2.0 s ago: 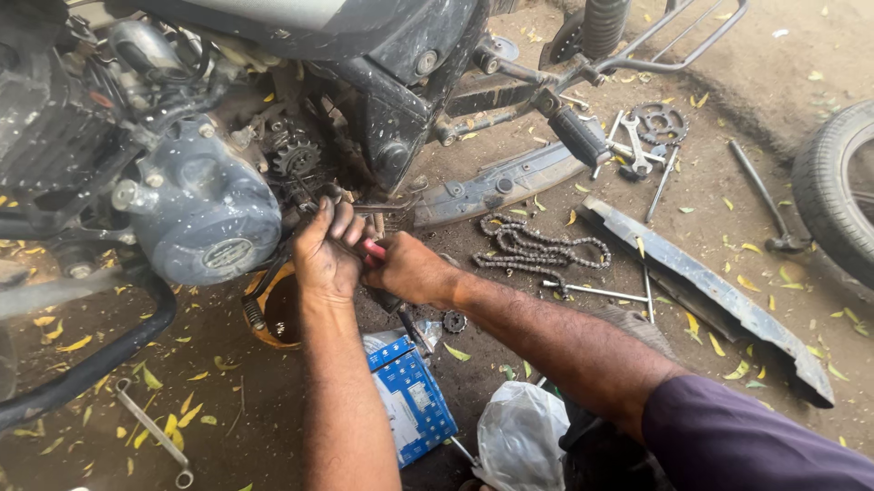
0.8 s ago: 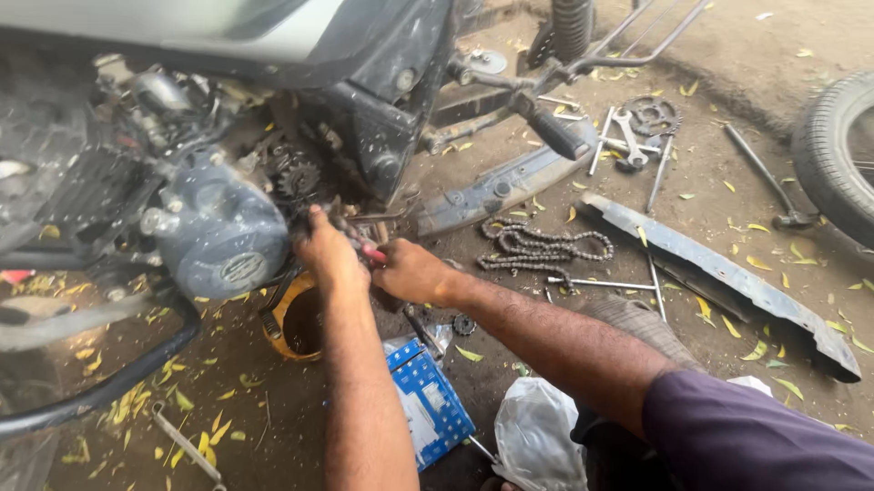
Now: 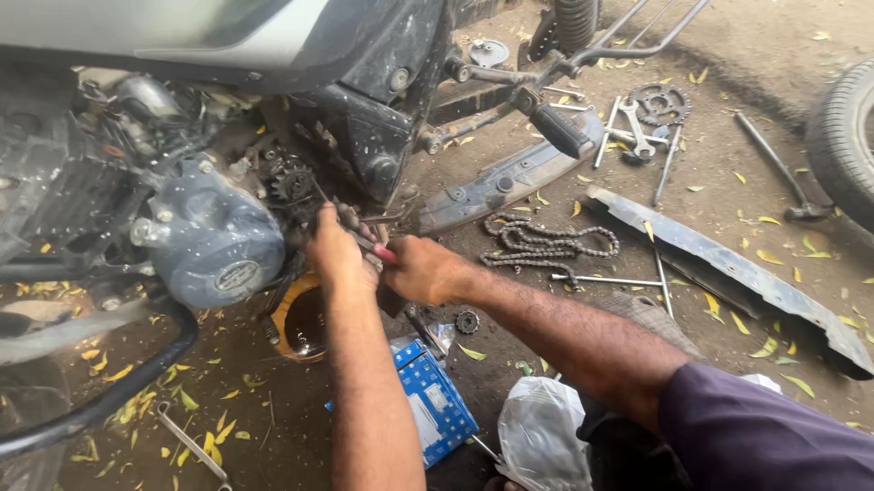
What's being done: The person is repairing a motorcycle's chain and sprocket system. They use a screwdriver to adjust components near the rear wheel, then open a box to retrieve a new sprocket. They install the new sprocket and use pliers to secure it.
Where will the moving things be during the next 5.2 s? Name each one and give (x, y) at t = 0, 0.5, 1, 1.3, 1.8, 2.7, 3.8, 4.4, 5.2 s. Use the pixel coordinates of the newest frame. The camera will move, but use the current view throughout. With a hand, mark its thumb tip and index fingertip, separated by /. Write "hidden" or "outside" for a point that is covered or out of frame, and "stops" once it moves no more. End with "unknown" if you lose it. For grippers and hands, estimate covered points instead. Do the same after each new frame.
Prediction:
red-handled pliers: (377, 250) (377, 247) (376, 236) (378, 234) (379, 239) (391, 257) (503, 309) (511, 326) (511, 329)
left hand: (324, 201)/(335, 206) (322, 207)/(336, 207) (321, 201)/(333, 200) (322, 197)/(336, 197) (316, 203)/(342, 196) (323, 196)/(358, 220) (447, 245)/(441, 249) (480, 320)/(462, 320) (399, 225)/(366, 233)
right hand: (383, 267)/(389, 259) (386, 258)/(402, 255) (386, 247)/(407, 229) (384, 244)/(400, 230) (386, 249)/(400, 244) (392, 273)/(390, 256) (486, 318)/(482, 319) (495, 335)/(499, 341) (477, 331)/(475, 328)

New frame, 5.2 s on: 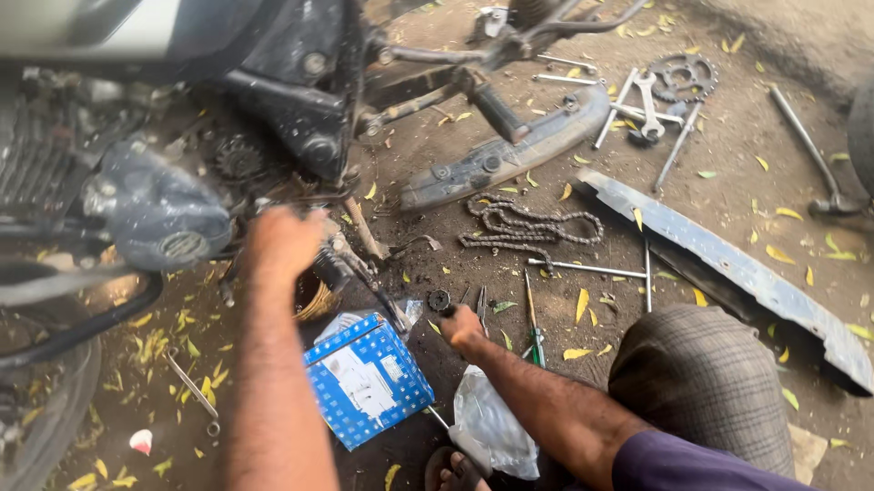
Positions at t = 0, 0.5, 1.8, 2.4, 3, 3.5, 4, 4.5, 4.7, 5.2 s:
blue cardboard box: (369, 381) (369, 381) (369, 381) (360, 365) (365, 386) (359, 404) (363, 394) (373, 393) (376, 392) (383, 394)
left hand: (324, 220)/(298, 227) (256, 245)/(221, 232) (278, 203)/(224, 191) (329, 323)/(319, 316) (321, 368)/(313, 371) (349, 437)/(342, 431) (330, 443)/(317, 414) (354, 453)/(338, 414) (354, 448)/(336, 421) (370, 444)/(342, 415)
right hand: (440, 318)/(442, 315) (341, 172)/(341, 176) (379, 162)/(377, 162) (451, 271)/(446, 257) (350, 344)/(336, 333) (354, 388)/(349, 374) (367, 436)/(359, 427) (390, 441)/(401, 419) (402, 436)/(396, 416) (414, 435)/(400, 415)

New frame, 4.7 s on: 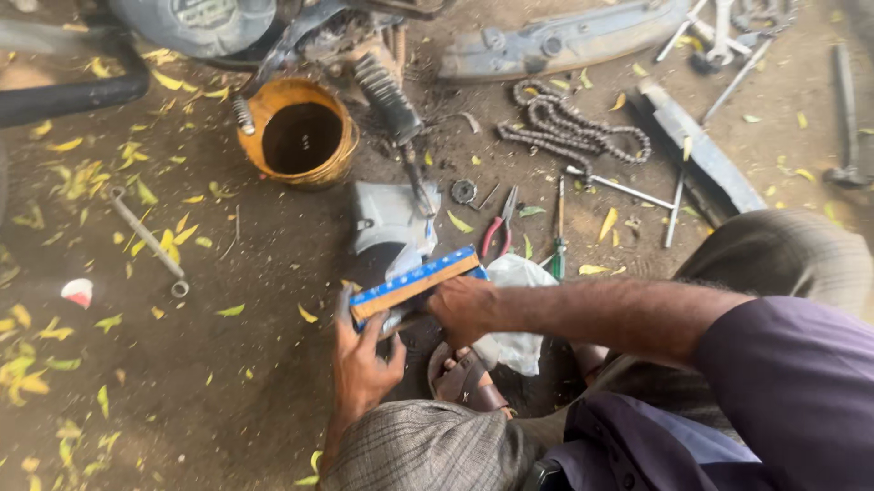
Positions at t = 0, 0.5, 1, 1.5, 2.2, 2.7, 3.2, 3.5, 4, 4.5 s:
blue cardboard box: (417, 286) (420, 292) (456, 285) (536, 244) (563, 131) (527, 146) (609, 120) stops
left hand: (398, 337)/(385, 305) (407, 338)/(382, 301) (429, 324)/(422, 288) (488, 256)/(476, 227) (516, 135)/(513, 103) (479, 172)/(454, 158) (625, 1)/outside outside outside outside
right hand: (448, 335)/(440, 314) (451, 338)/(432, 316) (486, 324)/(483, 317) (576, 251)/(561, 238) outside outside outside outside unknown

